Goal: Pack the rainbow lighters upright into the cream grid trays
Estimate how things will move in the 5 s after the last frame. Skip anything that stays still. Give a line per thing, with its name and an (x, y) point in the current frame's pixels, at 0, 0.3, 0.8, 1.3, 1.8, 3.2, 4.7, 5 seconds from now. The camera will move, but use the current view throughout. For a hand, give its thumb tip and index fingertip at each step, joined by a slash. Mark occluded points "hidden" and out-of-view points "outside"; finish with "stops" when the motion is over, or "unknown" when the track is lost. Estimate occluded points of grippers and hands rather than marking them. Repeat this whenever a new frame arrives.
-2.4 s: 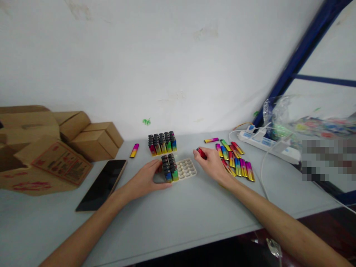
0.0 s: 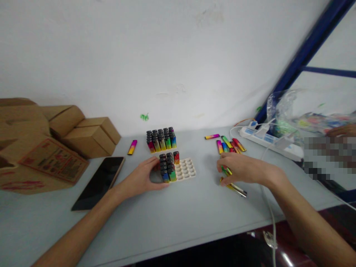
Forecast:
silver and gold lighter: (234, 188) (222, 178) (203, 145) (204, 138) (208, 148) (212, 149) (178, 159) (177, 159)
magenta and gold lighter: (220, 147) (220, 147) (220, 147) (220, 147) (220, 147) (220, 147) (220, 147) (213, 151)
red and gold lighter: (234, 156) (234, 156) (234, 156) (234, 156) (234, 156) (234, 156) (234, 156) (228, 160)
right hand: (223, 185)/(223, 176) (212, 177)/(214, 172) (208, 144)/(210, 144) (206, 145)/(204, 144) (206, 156)/(205, 156) (202, 148)/(211, 155) (177, 165)/(180, 161) (200, 146)/(200, 141)

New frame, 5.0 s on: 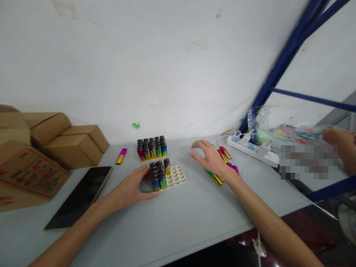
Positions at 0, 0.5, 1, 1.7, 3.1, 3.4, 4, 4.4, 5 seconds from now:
magenta and gold lighter: (201, 145) (201, 145) (201, 145) (201, 144) (194, 160) (199, 158) (197, 159) (196, 155) (174, 166)
green and gold lighter: (208, 151) (200, 154) (193, 156) (188, 160) stops
blue and gold lighter: (209, 160) (201, 165) (193, 170) (189, 169) stops
magenta and gold lighter: (201, 158) (193, 163) (187, 168) (184, 168) stops
green and gold lighter: (213, 177) (213, 177) (192, 195) stops
red and gold lighter: (214, 175) (214, 175) (197, 191) stops
red and gold lighter: (214, 166) (207, 172) (200, 178) stops
blue and gold lighter: (223, 169) (223, 169) (208, 188) stops
pink-red and gold lighter: (230, 165) (230, 165) (214, 189) stops
magenta and gold lighter: (236, 170) (236, 170) (220, 190) (212, 189) stops
left hand: (159, 191)/(153, 179) (159, 190)/(154, 179) (159, 191)/(154, 178) (159, 192)/(153, 179) (160, 193)/(157, 176) (160, 192)/(155, 178) (160, 193)/(158, 174) (160, 193)/(155, 178) (160, 193)/(156, 177)
right hand: (190, 154)/(190, 150) (201, 164)/(199, 151) (192, 158)/(188, 150) (197, 148)/(197, 149) (190, 150)/(195, 165) (195, 149)/(202, 161) (194, 152)/(200, 164) (196, 143)/(191, 159) (173, 169)/(173, 163)

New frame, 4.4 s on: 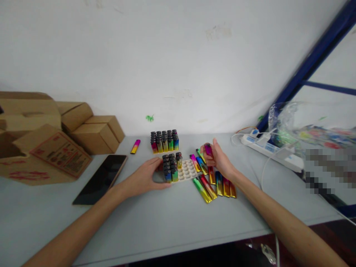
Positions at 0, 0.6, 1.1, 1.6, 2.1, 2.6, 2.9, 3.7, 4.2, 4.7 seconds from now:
magenta and gold lighter: (209, 151) (186, 160) (179, 162) stops
green and gold lighter: (201, 156) (201, 156) (201, 156) (201, 155) (202, 147) (208, 148) (209, 153) (207, 153) (206, 154) (197, 152)
right hand: (209, 139)/(203, 155) (184, 162)/(185, 157) (181, 169)/(179, 158) (199, 154)/(200, 150) (200, 148)/(198, 146) (199, 145)/(206, 157) (200, 151)/(209, 159) (196, 150)/(206, 160) (196, 152)/(206, 161) (195, 152)/(193, 154)

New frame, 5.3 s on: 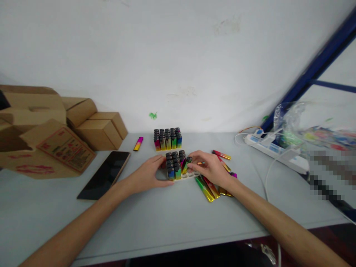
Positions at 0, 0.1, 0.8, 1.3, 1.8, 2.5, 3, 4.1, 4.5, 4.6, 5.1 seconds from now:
blue and gold lighter: hidden hidden (205, 161) (209, 147) (216, 150) (215, 150) (211, 146) (187, 170) stops
right hand: (188, 166)/(188, 161) (187, 169)/(187, 163) (201, 160)/(200, 153) (207, 142)/(205, 143) (212, 142)/(216, 156) (211, 144)/(215, 158) (210, 141)/(202, 141) (186, 172)/(190, 167) (181, 176)/(187, 169) (182, 177)/(188, 169) (217, 152)/(216, 149)

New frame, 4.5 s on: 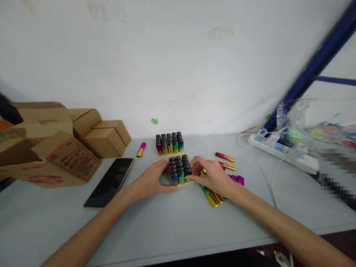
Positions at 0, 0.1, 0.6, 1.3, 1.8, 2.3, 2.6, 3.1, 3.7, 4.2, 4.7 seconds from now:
red and gold lighter: (225, 156) (225, 156) (223, 155) (222, 149) (220, 154) (219, 154) (219, 153) (204, 158) (194, 163) stops
magenta and gold lighter: (202, 168) (202, 168) (202, 168) (202, 168) (202, 168) (202, 168) (202, 168) (202, 168) (202, 168) (202, 168) (208, 155)
right hand: (185, 180)/(191, 173) (186, 182)/(191, 173) (220, 154)/(219, 151) (212, 148)/(213, 154) (209, 153)/(218, 162) (208, 153)/(219, 162) (210, 152)/(218, 160) (202, 157)/(198, 158) (192, 164)/(190, 161) (201, 159)/(200, 155) (204, 155)/(201, 153)

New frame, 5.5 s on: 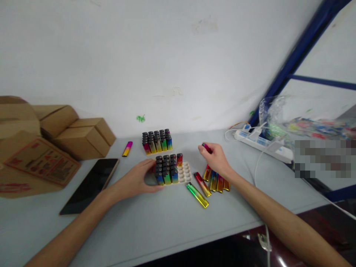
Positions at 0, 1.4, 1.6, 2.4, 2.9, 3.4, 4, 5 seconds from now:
magenta and gold lighter: (207, 148) (195, 150) (191, 159) (180, 162) stops
red and gold lighter: (213, 162) (213, 162) (213, 162) (213, 162) (213, 162) (207, 142) (207, 148) (197, 146)
right hand: (198, 147)/(208, 155) (194, 149)/(186, 149) (188, 156)/(187, 159) (179, 165)/(183, 162) (204, 150)/(207, 149) (203, 142)/(203, 144) (199, 144)/(209, 156) (196, 147)/(192, 148)

